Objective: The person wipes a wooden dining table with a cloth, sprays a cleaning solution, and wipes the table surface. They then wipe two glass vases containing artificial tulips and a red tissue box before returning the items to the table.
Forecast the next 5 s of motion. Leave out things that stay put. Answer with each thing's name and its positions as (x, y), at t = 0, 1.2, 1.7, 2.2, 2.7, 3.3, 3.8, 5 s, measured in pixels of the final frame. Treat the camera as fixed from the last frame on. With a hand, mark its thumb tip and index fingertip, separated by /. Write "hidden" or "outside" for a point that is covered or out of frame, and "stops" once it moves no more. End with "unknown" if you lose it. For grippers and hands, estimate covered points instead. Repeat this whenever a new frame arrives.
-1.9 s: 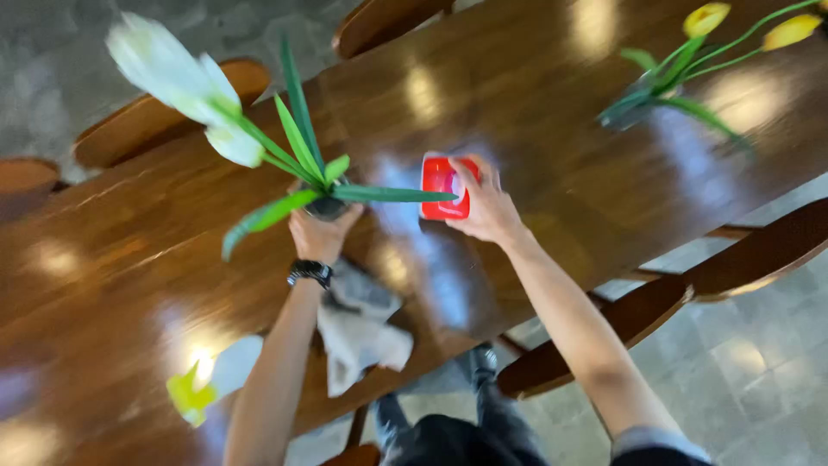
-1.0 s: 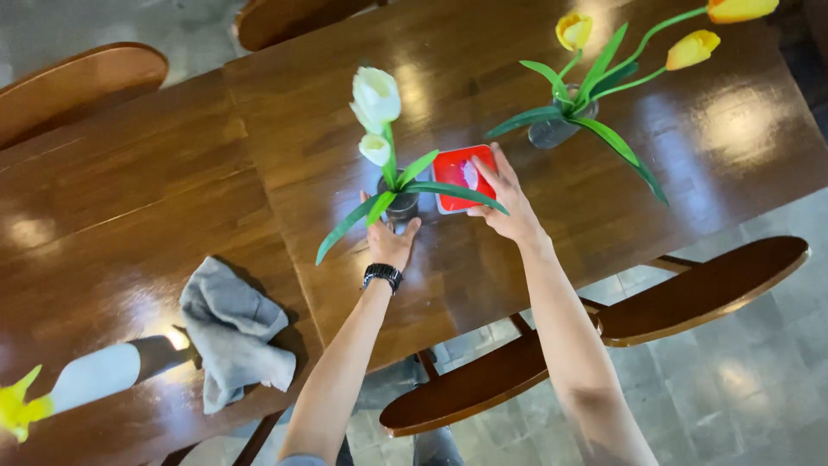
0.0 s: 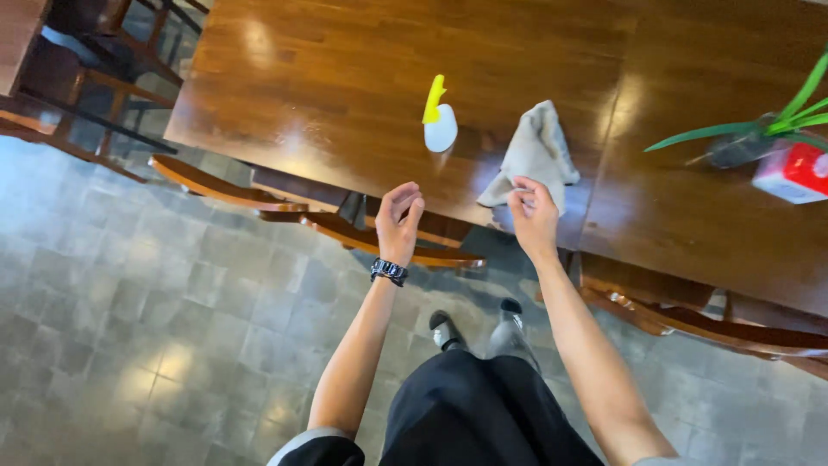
gray cloth: (536, 158) (383, 77) (258, 137) (306, 149) (355, 159) (351, 176) (351, 181) (361, 204)
spray bottle with yellow trigger: (439, 120) (439, 120) (418, 123) (412, 166) (451, 229) (513, 228) (483, 226) (412, 230)
left hand: (419, 201)/(410, 186) (379, 78)/(372, 69) (251, 134)/(240, 127) (296, 144)/(293, 131) (350, 157)/(345, 149) (352, 175)/(340, 162) (351, 182)/(337, 168) (337, 190)/(350, 180)
right hand: (512, 196)/(519, 181) (482, 118)/(473, 77) (401, 112)/(426, 80) (410, 138)/(421, 126) (446, 175)/(450, 195) (530, 172)/(522, 194) (475, 177)/(476, 194) (411, 206)/(417, 199)

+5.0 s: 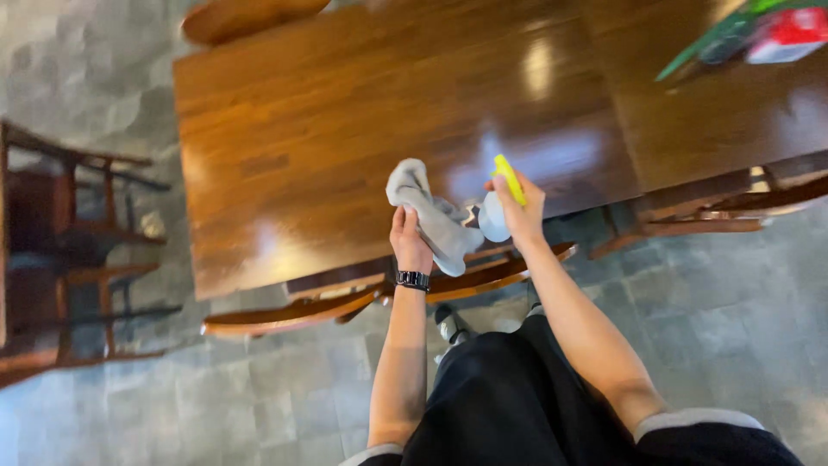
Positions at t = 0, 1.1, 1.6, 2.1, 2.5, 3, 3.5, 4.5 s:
gray cloth: (427, 214) (575, 140) (572, 141) (480, 146) (443, 140) (450, 151) (357, 124) (372, 160)
spray bottle with yellow trigger: (499, 205) (639, 115) (609, 109) stops
left hand: (408, 207)/(410, 196) (575, 145)/(557, 135) (571, 137)/(567, 127) (421, 152)/(414, 133) (368, 137)/(357, 107) (376, 158)/(361, 128) (322, 175)/(310, 160) (348, 187)/(337, 172)
right hand: (497, 179)/(493, 174) (648, 104)/(656, 86) (580, 136)/(568, 141) (535, 111)/(537, 118) (499, 74)/(510, 77) (436, 162)/(454, 138) (339, 143)/(329, 131) (367, 182)/(348, 166)

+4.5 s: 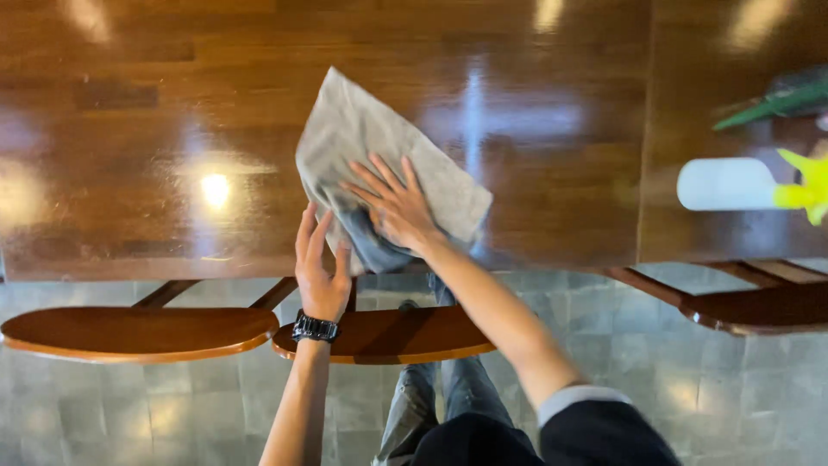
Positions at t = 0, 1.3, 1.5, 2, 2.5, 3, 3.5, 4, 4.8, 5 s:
gray cloth: (384, 175) (568, 170) (512, 122) (527, 166) (399, 29) (569, 87) (454, 97) (596, 4) (583, 44) outside
left hand: (344, 240)/(329, 213) (339, 238)/(320, 210) (341, 229)/(321, 200) (387, 134)/(372, 104) (353, 121)/(333, 96) (379, 105)/(363, 81) (410, 80)/(395, 51) (418, 69)/(403, 41) (410, 58)/(394, 31) (395, 85)/(381, 63)
right hand: (370, 207)/(344, 179) (545, 164)/(548, 135) (483, 113)/(483, 79) (531, 176)/(531, 146) (370, 47)/outside (548, 86)/(558, 51) (418, 128)/(410, 90) (573, 5)/outside (601, 54)/(619, 14) outside

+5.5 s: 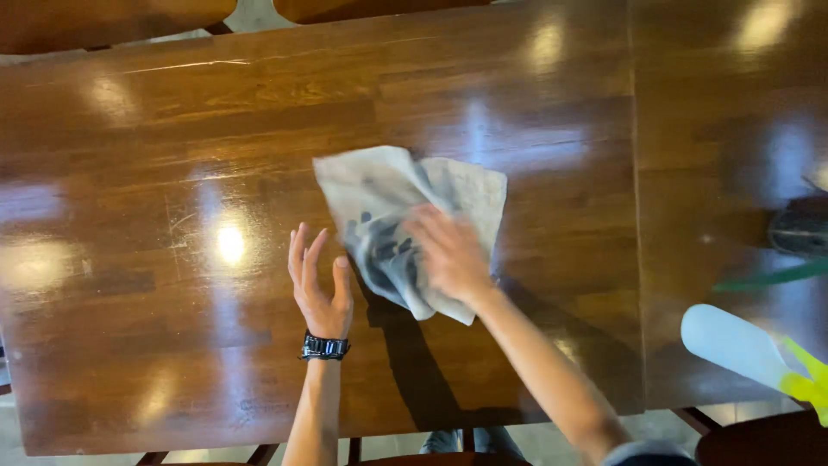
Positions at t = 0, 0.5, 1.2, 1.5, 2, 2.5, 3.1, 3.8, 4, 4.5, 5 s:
gray cloth: (414, 227) (512, 192) (524, 285) (469, 338) (562, 317) (341, 363) (121, 382) (157, 293) (51, 343) (271, 265) (70, 280)
left hand: (341, 255)/(323, 232) (394, 342)/(378, 316) (466, 400)/(446, 367) (455, 403)/(432, 373) (354, 465)/(318, 438) outside outside outside outside (23, 412)/outside (10, 409)/outside
right hand: (431, 245)/(413, 215) (512, 230)/(492, 205) (483, 317)/(484, 292) (455, 393)/(440, 356) (511, 329)/(531, 295) (336, 421)/(331, 375) (126, 423)/(107, 397) (135, 316)/(128, 285) (57, 380)/(35, 362) (266, 287)/(267, 253) (72, 313)/(52, 295)

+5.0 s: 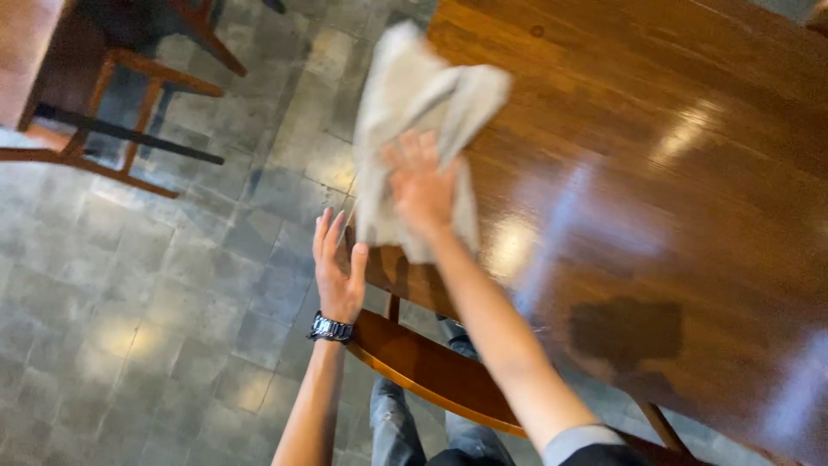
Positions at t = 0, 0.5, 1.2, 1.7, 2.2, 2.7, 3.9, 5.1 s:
gray cloth: (418, 140) (512, 265) (451, 257) (425, 160) (568, 200) (483, 93) (521, 96) (738, 58)
left hand: (362, 246)/(340, 217) (336, 248)/(320, 215) (316, 247)/(303, 217) (314, 242)/(298, 214) (381, 182)/(368, 156) (403, 153)/(389, 124) (439, 97)/(408, 72) (445, 102)/(425, 64)
right hand: (396, 173)/(388, 145) (503, 283)/(511, 256) (432, 288)/(435, 254) (376, 203)/(382, 168) (534, 225)/(554, 193) (440, 126)/(447, 92) (506, 148)/(507, 115) (698, 67)/(723, 52)

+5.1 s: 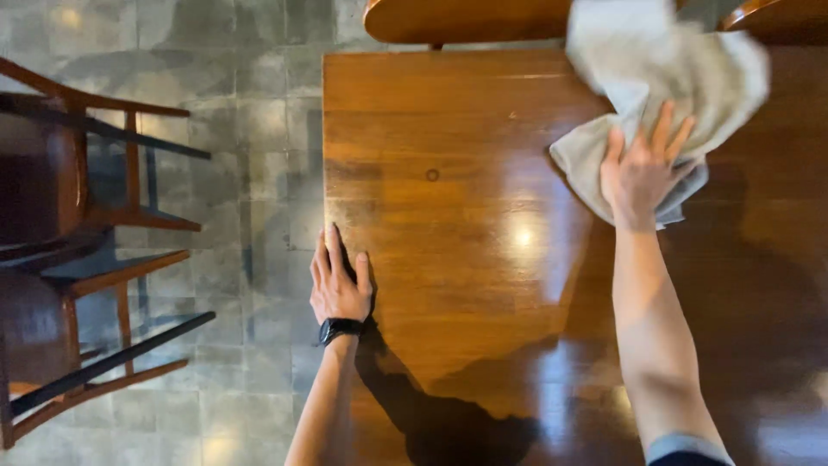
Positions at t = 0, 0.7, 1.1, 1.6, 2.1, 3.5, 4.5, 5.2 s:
gray cloth: (653, 110) (396, 231) (655, 294) (351, 355) (520, 368) (801, 402) outside (667, 156)
left hand: (362, 254)/(329, 225) (334, 266)/(316, 233) (351, 392)/(344, 357) outside outside/(498, 442) (714, 436)/(690, 441) (686, 280)/(674, 241) (649, 271)/(644, 247)
right hand: (613, 130)/(637, 103) (401, 299)/(394, 266) (583, 309)/(621, 287) (325, 418)/(333, 383) (534, 424)/(536, 395) (772, 452)/(772, 420) outside (659, 211)/(645, 183)

